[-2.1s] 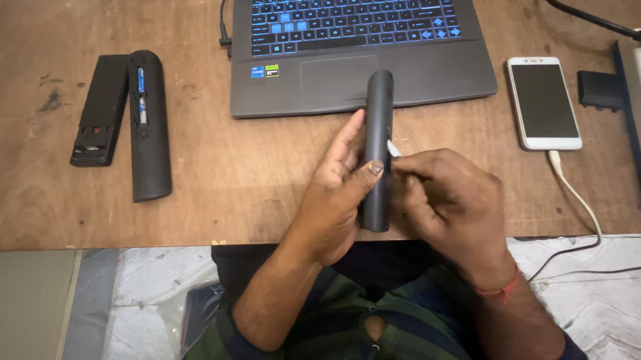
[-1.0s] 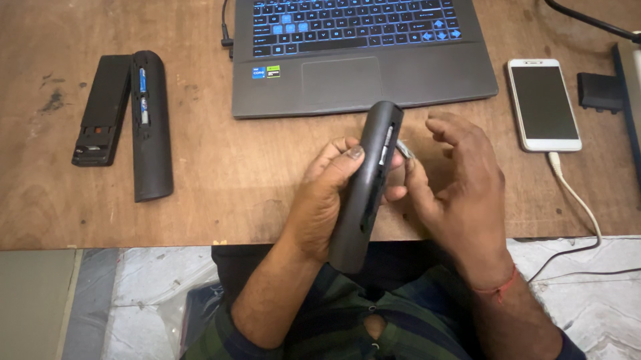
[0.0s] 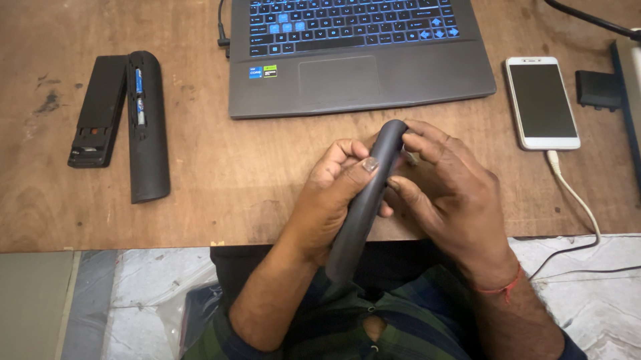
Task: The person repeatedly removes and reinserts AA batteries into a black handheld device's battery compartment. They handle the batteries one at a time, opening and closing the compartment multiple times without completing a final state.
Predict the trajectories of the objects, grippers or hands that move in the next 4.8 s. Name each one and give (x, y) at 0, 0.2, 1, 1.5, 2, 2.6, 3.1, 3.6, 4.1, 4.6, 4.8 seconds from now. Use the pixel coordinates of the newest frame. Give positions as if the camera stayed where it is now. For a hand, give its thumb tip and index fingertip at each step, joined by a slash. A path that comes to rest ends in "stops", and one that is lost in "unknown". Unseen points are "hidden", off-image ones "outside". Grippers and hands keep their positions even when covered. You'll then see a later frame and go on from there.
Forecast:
short rounded black remote: (367, 201) (365, 203) (366, 197) (350, 187) (353, 184) (354, 184) (354, 185) (372, 195) stops
black and silver battery: hidden hidden (396, 159) (413, 152) (394, 165) (392, 166) (397, 164) (414, 150) (392, 159) (397, 154) (392, 152)
left hand: (368, 161)/(368, 153) (370, 164)/(369, 156) (366, 159)/(365, 154) (341, 143)/(361, 119) (329, 142)/(357, 116) (336, 144)/(359, 123) (335, 145)/(359, 122) (374, 158)/(377, 134) (374, 159)/(377, 135) (380, 173)/(382, 137) (378, 163)/(385, 132)
right hand: (390, 180)/(404, 136) (390, 184)/(407, 137) (416, 178)/(403, 167) (417, 159)/(429, 139) (389, 174)/(402, 156) (385, 176)/(398, 155) (395, 174)/(406, 161) (418, 163)/(438, 167) (392, 188)/(396, 172) (396, 182)/(405, 171) (398, 184)/(410, 173)

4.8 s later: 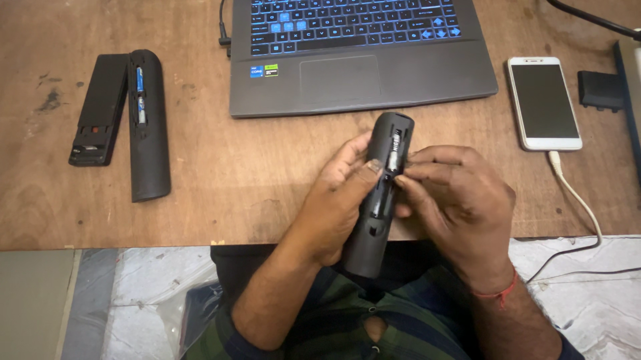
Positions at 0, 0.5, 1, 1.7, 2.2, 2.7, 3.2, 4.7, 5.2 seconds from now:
short rounded black remote: (379, 195) (367, 191) (365, 193) (365, 179) (371, 170) (373, 171) (373, 168) (375, 160) (376, 160)
pale silver battery: (404, 150) (404, 150) (405, 155) (406, 161) (391, 174) (380, 173) (375, 169) (384, 167) (384, 167)
black and silver battery: (395, 152) (372, 143) (369, 141) (369, 135) (375, 127) (382, 128) (383, 126) (391, 120) (391, 121)
left hand: (380, 162)/(387, 132) (371, 159)/(378, 125) (367, 161)/(379, 131) (362, 162)/(366, 114) (366, 151)/(380, 127) (366, 174)/(379, 127) (370, 181)/(377, 122) (370, 172)/(368, 115) (377, 168)/(369, 117)
right hand: (401, 184)/(412, 173) (409, 161)/(420, 148) (406, 164)/(416, 157) (417, 169)/(430, 167) (397, 196)/(407, 189) (382, 215)/(386, 205) (409, 170)/(417, 167) (385, 188)/(392, 176) (384, 187)/(390, 175)

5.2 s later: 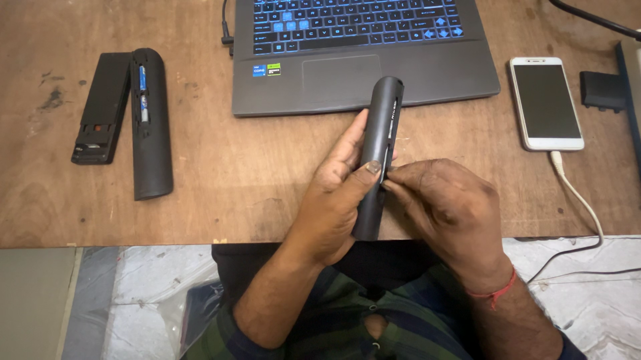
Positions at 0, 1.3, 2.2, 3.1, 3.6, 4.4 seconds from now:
short rounded black remote: (378, 158) (360, 159) (374, 195) (376, 198) (379, 192) (363, 184)
pale silver battery: (386, 165) (405, 156) (409, 164) stops
black and silver battery: (393, 118) (370, 117) (407, 156) (408, 152) (408, 150) (437, 144)
left hand: (378, 165)/(370, 115) (348, 146)/(354, 114) (371, 164)/(399, 136) (377, 169)/(396, 142) (377, 162)/(394, 135) (351, 156)/(377, 127)
right hand: (386, 185)/(391, 173) (404, 167)/(419, 159) (404, 171)/(421, 123) (399, 177)/(424, 132) (430, 172)/(414, 155) (431, 154)/(444, 122)

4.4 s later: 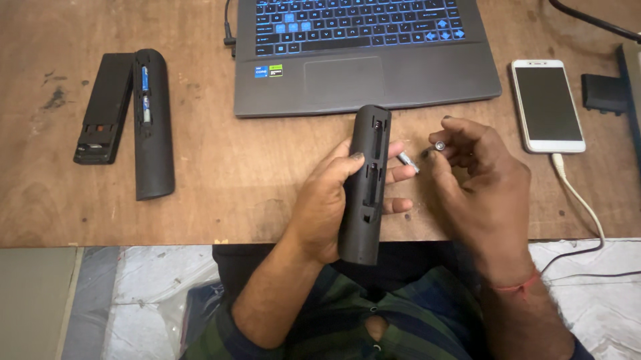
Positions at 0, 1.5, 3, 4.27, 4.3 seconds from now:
short rounded black remote: (366, 185) (383, 194) (367, 191) (377, 172) (376, 172)
pale silver battery: (408, 162) hidden (411, 154) (395, 180) (394, 180)
black and silver battery: (440, 146) (409, 163) (371, 141) (392, 135) (392, 135)
left hand: (354, 157)/(379, 128) (390, 173)/(396, 131) (370, 158)/(377, 125) (376, 157)/(373, 114) (376, 157)/(373, 114)
right hand: (434, 155)/(446, 124) (411, 183)/(421, 170) (417, 164)/(419, 157) (395, 203)/(411, 189) (395, 205)/(410, 191)

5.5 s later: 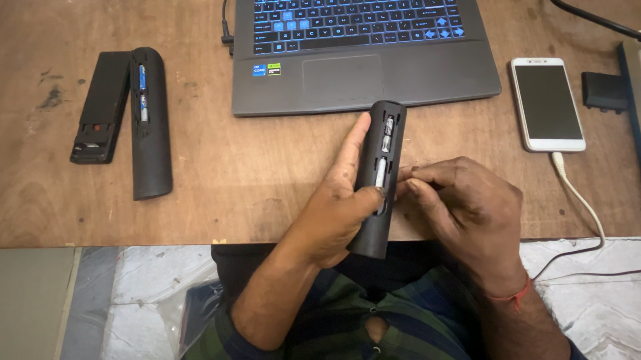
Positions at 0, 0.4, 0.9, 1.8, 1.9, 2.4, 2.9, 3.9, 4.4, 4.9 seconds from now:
short rounded black remote: (378, 180) (363, 178) (203, 114) (203, 122) stops
long rounded black remote: (151, 124) (151, 124) (151, 124) (149, 125) (138, 119) (333, 171) (381, 178) (390, 173) (384, 172) (377, 171)
pale silver battery: (381, 175) (364, 169) (303, 151) (199, 119) stops
black and silver battery: (388, 134) (368, 134) (196, 78) (196, 87) stops
blue and silver battery: (143, 108) (143, 108) (143, 108) (141, 103) (125, 104) (337, 153) (397, 163) (404, 156) (407, 153) (440, 151)
blue battery: (142, 77) (142, 77) (142, 77) (140, 78) (117, 67) (344, 106) (406, 118) (406, 116) (407, 115) (395, 112)
left hand: (379, 192)/(363, 118) (362, 171)/(356, 115) (207, 104)/(176, 58) (171, 119)/(115, 85) (164, 117)/(104, 86) (355, 173)/(342, 111) (375, 160)/(374, 112) (397, 162)/(385, 112) (390, 157)/(376, 110) (371, 152)/(361, 113)
right hand: (408, 182)/(411, 175) (412, 180)/(415, 173) (405, 187)/(410, 177) (400, 192)/(407, 182) (401, 193)/(407, 180) (403, 183)/(410, 164) (401, 183)/(409, 170) (398, 182)/(404, 165) (407, 180)/(399, 163) (435, 156)/(449, 146)

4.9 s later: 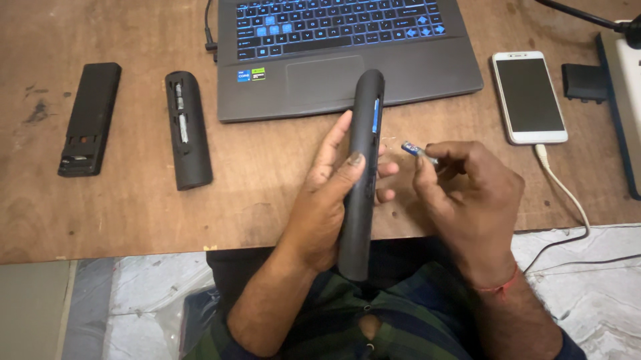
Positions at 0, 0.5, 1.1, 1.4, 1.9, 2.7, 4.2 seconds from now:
long rounded black remote: (362, 175) (359, 191) (371, 207) (373, 210) (372, 200) (356, 198) (368, 219)
blue and silver battery: (419, 153) (408, 164) stops
blue battery: (376, 116) (385, 132) (397, 141) (404, 146) (415, 155) (432, 142) (423, 164)
left hand: (355, 156)/(347, 118) (352, 162)/(368, 125) (376, 183)/(394, 141) (379, 186)/(393, 144) (368, 176)/(387, 139) (344, 163)/(368, 131) (378, 183)/(381, 137)
right hand: (420, 158)/(433, 147) (415, 159)/(432, 137) (407, 169)/(425, 127) (409, 174)/(429, 128) (423, 164)/(415, 140) (437, 147)/(446, 124) (430, 176)/(445, 172)

